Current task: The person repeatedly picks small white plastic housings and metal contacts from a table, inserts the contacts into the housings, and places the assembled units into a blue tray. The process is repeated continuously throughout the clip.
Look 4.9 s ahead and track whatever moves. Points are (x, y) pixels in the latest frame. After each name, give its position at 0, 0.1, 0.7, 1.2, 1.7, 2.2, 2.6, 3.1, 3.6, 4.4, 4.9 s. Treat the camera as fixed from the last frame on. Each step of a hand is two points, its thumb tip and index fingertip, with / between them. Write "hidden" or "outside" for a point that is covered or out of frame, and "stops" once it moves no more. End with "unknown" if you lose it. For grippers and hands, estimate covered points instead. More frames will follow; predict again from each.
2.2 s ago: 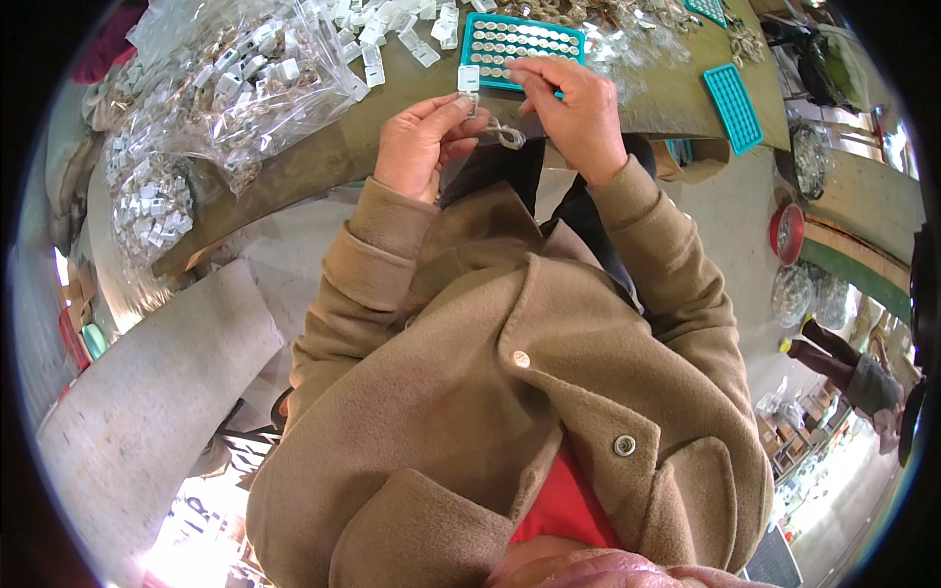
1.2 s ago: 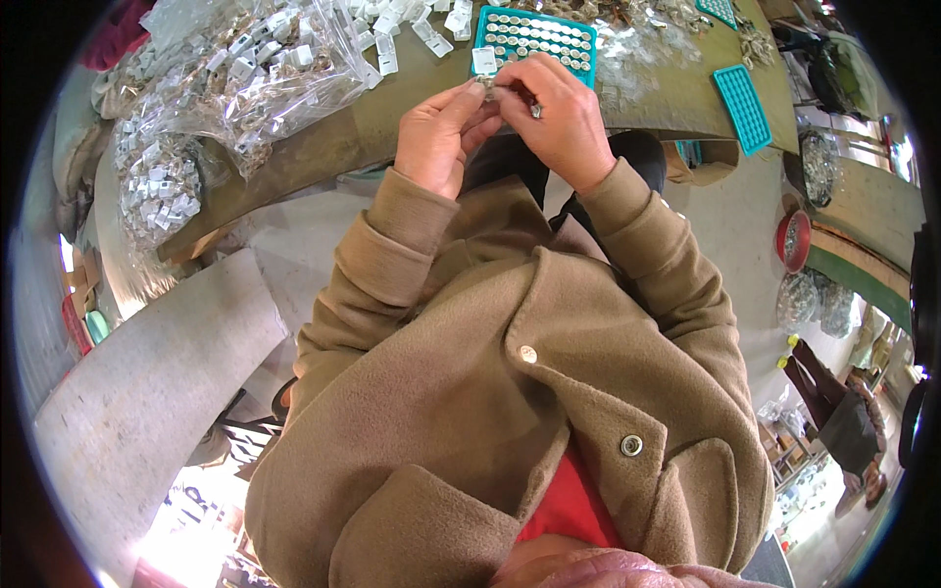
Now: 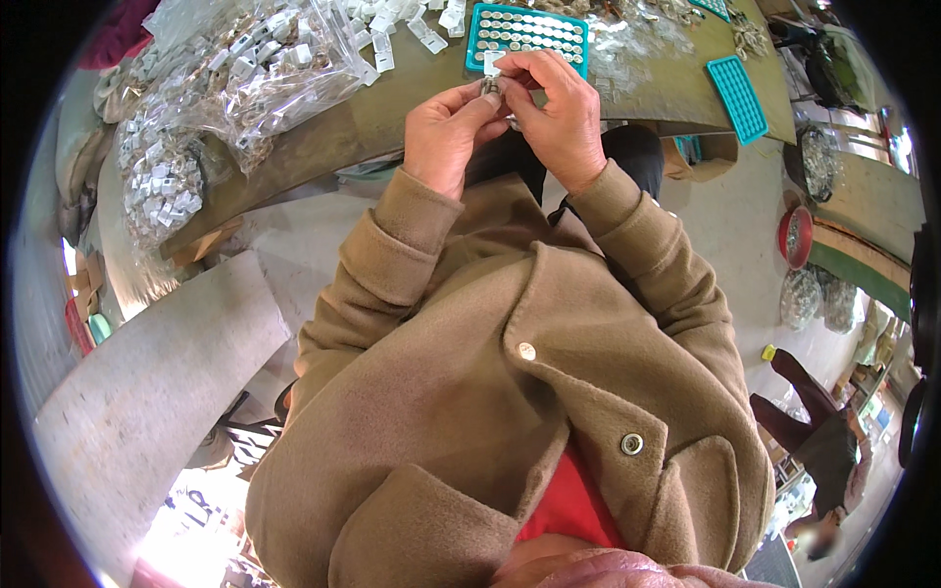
white plastic battery housing: (493, 76) (493, 77) (507, 92) (524, 89) (530, 105) (543, 132) (540, 117) (537, 122) (535, 116) (533, 113) (506, 85)
coiled LED wire string: (513, 122) (512, 122) hidden hidden (555, 144) (534, 152) (539, 166) (526, 184) (525, 175) (520, 178) (496, 153)
left hand: (489, 91)/(500, 85) (492, 93)/(501, 84) (493, 114)/(497, 92) (499, 95)/(519, 94) (503, 93)/(519, 98) (524, 117)/(533, 129) (534, 112)/(546, 115) (531, 116)/(548, 126) (520, 108)/(546, 117) (529, 109)/(536, 119) (497, 79)/(510, 88)
right hand: (507, 80)/(504, 66) (511, 81)/(504, 69) (506, 100)/(515, 78) (521, 86)/(506, 102) (548, 103)/(519, 86) (549, 140)/(546, 110) (618, 124)/(628, 106) (594, 125)/(592, 114) (594, 116)/(592, 109) (552, 108)/(551, 105) (525, 81)/(526, 77)

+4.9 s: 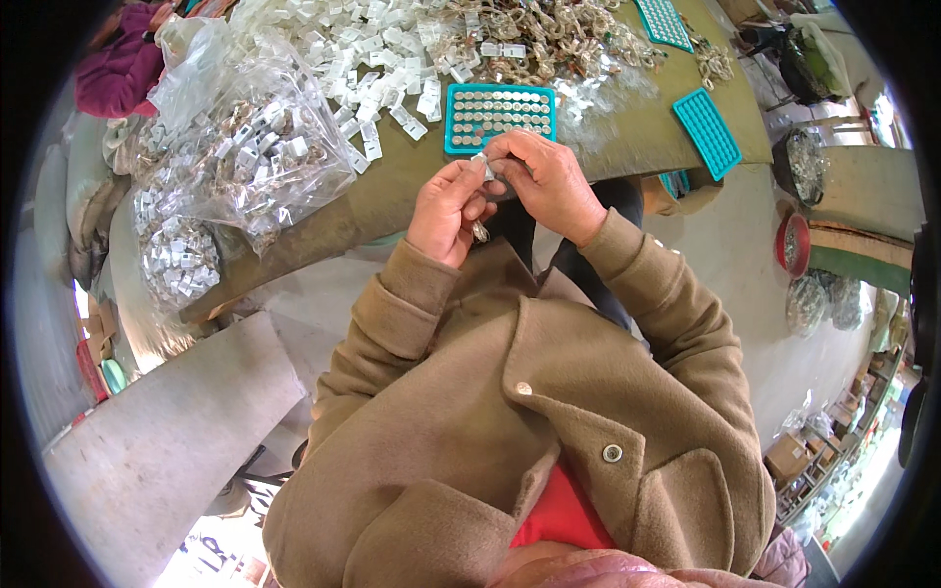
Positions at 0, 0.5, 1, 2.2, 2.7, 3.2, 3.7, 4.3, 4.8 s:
white plastic battery housing: (482, 166) (444, 159) hidden hidden hidden hidden (430, 192) hidden hidden
coiled LED wire string: (479, 231) (462, 213) hidden (452, 238) (436, 240) (441, 241) (450, 228) (452, 219) (463, 226)
white plastic battery housing: hidden hidden hidden hidden hidden (395, 124) (449, 141) (458, 136) (459, 141)
coiled LED wire string: hidden hidden (439, 75) (468, 186) (474, 187) (480, 200) (480, 204) (478, 213) (486, 204)
left hand: (474, 160)/(487, 168) (453, 149)/(468, 151) (432, 113)/(424, 86) (468, 172)/(468, 172) (451, 152)/(454, 151) (420, 110)/(407, 113) (439, 159)/(444, 145) (451, 158)/(444, 131) (451, 163)/(454, 138)
right hand: (498, 161)/(499, 157) (489, 38)/(486, 37) (457, 74)/(449, 65) (477, 159)/(478, 156) (500, 136)/(502, 136) (474, 152)/(478, 156) (464, 154)/(464, 158) (469, 165)/(469, 166) (471, 168)/(472, 167)

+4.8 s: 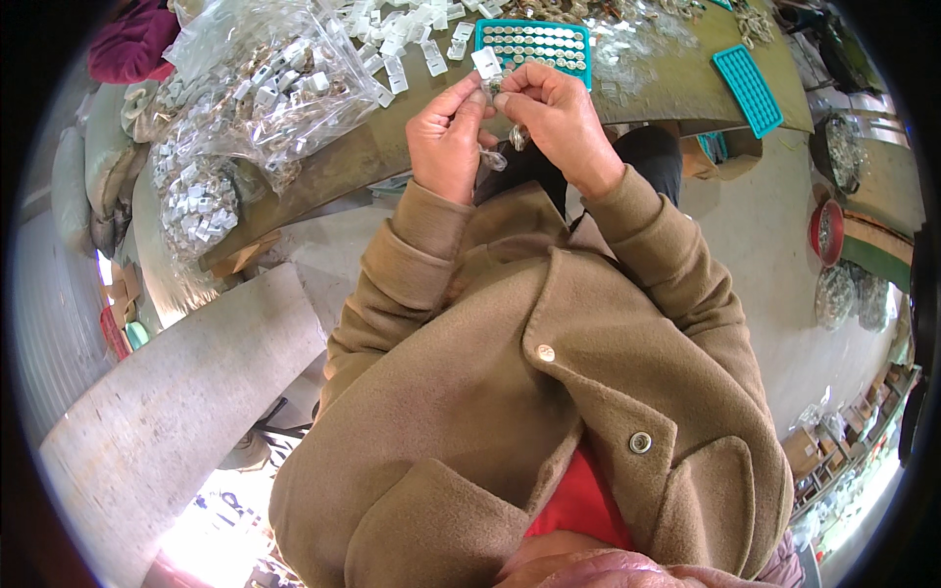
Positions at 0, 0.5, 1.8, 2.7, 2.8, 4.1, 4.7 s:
white plastic battery housing: hidden hidden (471, 137) (470, 141) (472, 142) (467, 139) (490, 153)
coiled LED wire string: (493, 159) (478, 174) (489, 165) (492, 170) (494, 169) (490, 167) (509, 181)
white plastic battery housing: (488, 72) (477, 85) (479, 88) (484, 83) (488, 84) (481, 80) (513, 92)
left hand: (480, 93)/(483, 70) (476, 91)/(477, 86) (479, 103)/(483, 97) (479, 101)/(490, 92) (484, 102)/(494, 93) (475, 98)/(482, 93) (508, 111)/(515, 104)
right hand: (501, 99)/(502, 99) (501, 108)/(496, 96) (512, 74)/(511, 71) (512, 77)/(516, 67) (512, 84)/(517, 74) (519, 83)/(515, 73) (525, 98)/(520, 87)

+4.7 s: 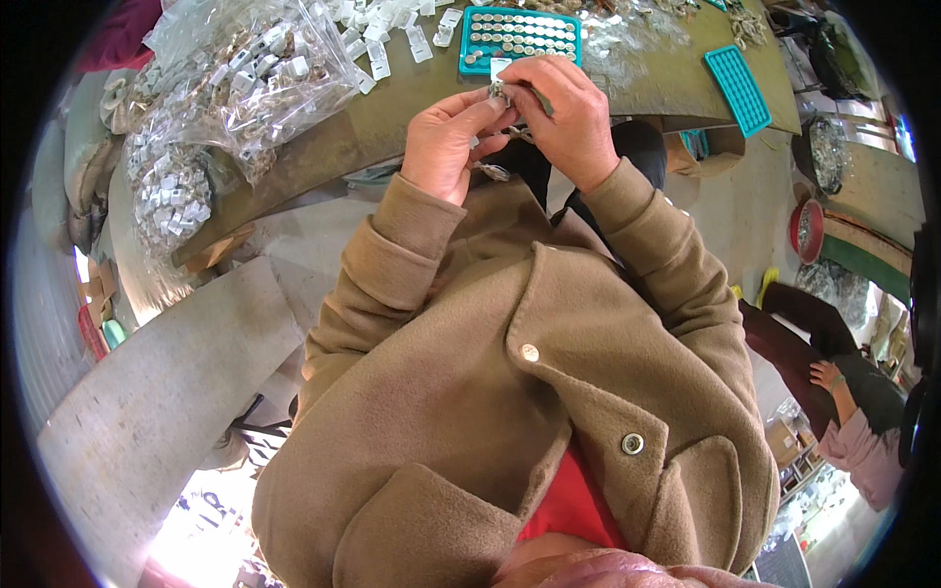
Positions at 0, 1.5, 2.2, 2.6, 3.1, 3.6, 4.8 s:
white plastic battery housing: (473, 143) (490, 150) (509, 157) (519, 161) (534, 156) (534, 149) hidden
coiled LED wire string: (493, 172) (538, 180) hidden hidden hidden hidden hidden
white plastic battery housing: (500, 81) (520, 86) (542, 134) (549, 127) (566, 123) (570, 109) (546, 107)
coiled LED wire string: (520, 134) (544, 130) (551, 154) (552, 185) (563, 174) (569, 173) (525, 166)
left hand: (494, 100)/(501, 93) (491, 88)/(504, 83) (524, 124)/(539, 133) (543, 122)/(558, 132) (554, 111)/(574, 127) (554, 97)/(569, 110) (545, 98)/(545, 112)
right hand: (513, 87)/(509, 75) (528, 82)/(502, 71) (544, 145)/(542, 111) (609, 124)/(614, 100) (616, 106)/(619, 100) (634, 87)/(622, 81) (570, 104)/(564, 97)

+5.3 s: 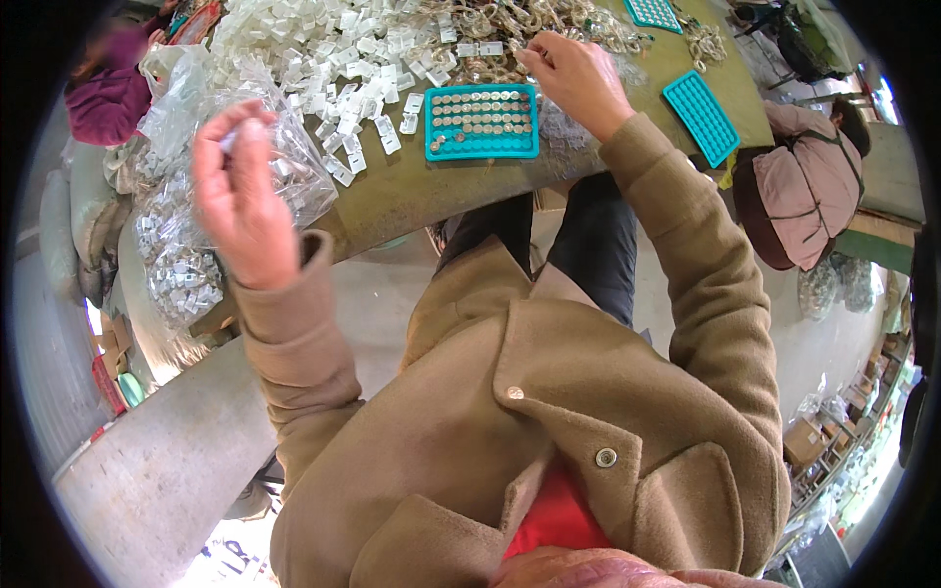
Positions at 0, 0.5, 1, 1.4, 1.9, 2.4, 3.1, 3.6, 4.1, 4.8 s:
coiled LED wire string: hidden (542, 47) (543, 19) (590, 12) (469, 126) (495, 202) (490, 205) (481, 190) (492, 207) (478, 215)
left hand: (257, 122)/(259, 100) (443, 149)/(459, 132) (453, 120)/(477, 113) (459, 132)/(483, 123) (439, 118)/(463, 112) (477, 156)/(495, 159) (486, 170)/(484, 167) (442, 174)/(412, 143) (391, 141)/(363, 117) (388, 135)/(371, 120)
right hand: (520, 56)/(535, 56) (544, 46)/(549, 49) (544, 22)/(539, 22) outside/(590, 1) (487, 123)/(477, 120) (501, 145)/(477, 127) (498, 161)/(494, 156) (513, 151)/(513, 152) (500, 162)/(504, 164) (485, 173)/(490, 176)

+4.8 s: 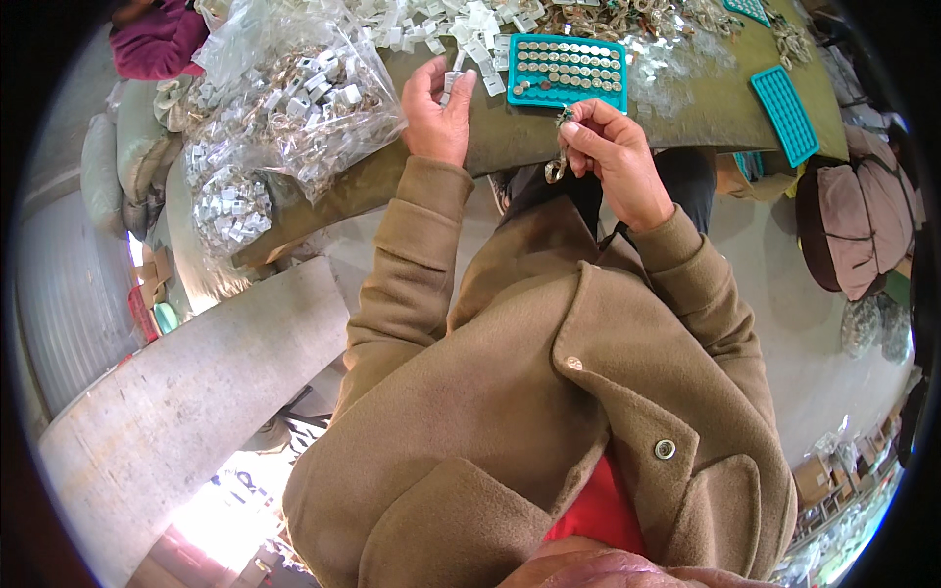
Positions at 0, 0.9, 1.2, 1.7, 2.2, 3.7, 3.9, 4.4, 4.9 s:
coiled LED wire string: (556, 166) (574, 196) (570, 187) (581, 175) (561, 165) (548, 165) (540, 157) (544, 163) (549, 162)
white plastic battery housing: (451, 81) (517, 151) (523, 126) (538, 97) (536, 84) (513, 128) (503, 127) (502, 114) (515, 106)
left hand: (465, 77)/(448, 60) (523, 155)/(522, 127) (520, 130)/(525, 117) (540, 119)/(535, 94) (538, 117)/(531, 86) (493, 127)/(510, 121) (495, 131)/(504, 125) (499, 130)/(506, 121) (505, 127)/(513, 116)
right hand: (568, 124)/(572, 128) (553, 149)/(555, 143) (557, 142)/(557, 143) (572, 127)/(567, 125) (554, 113)/(549, 115) (571, 134)/(573, 119) (558, 97)/(557, 90) (525, 92)/(529, 93) (556, 87)/(550, 79)

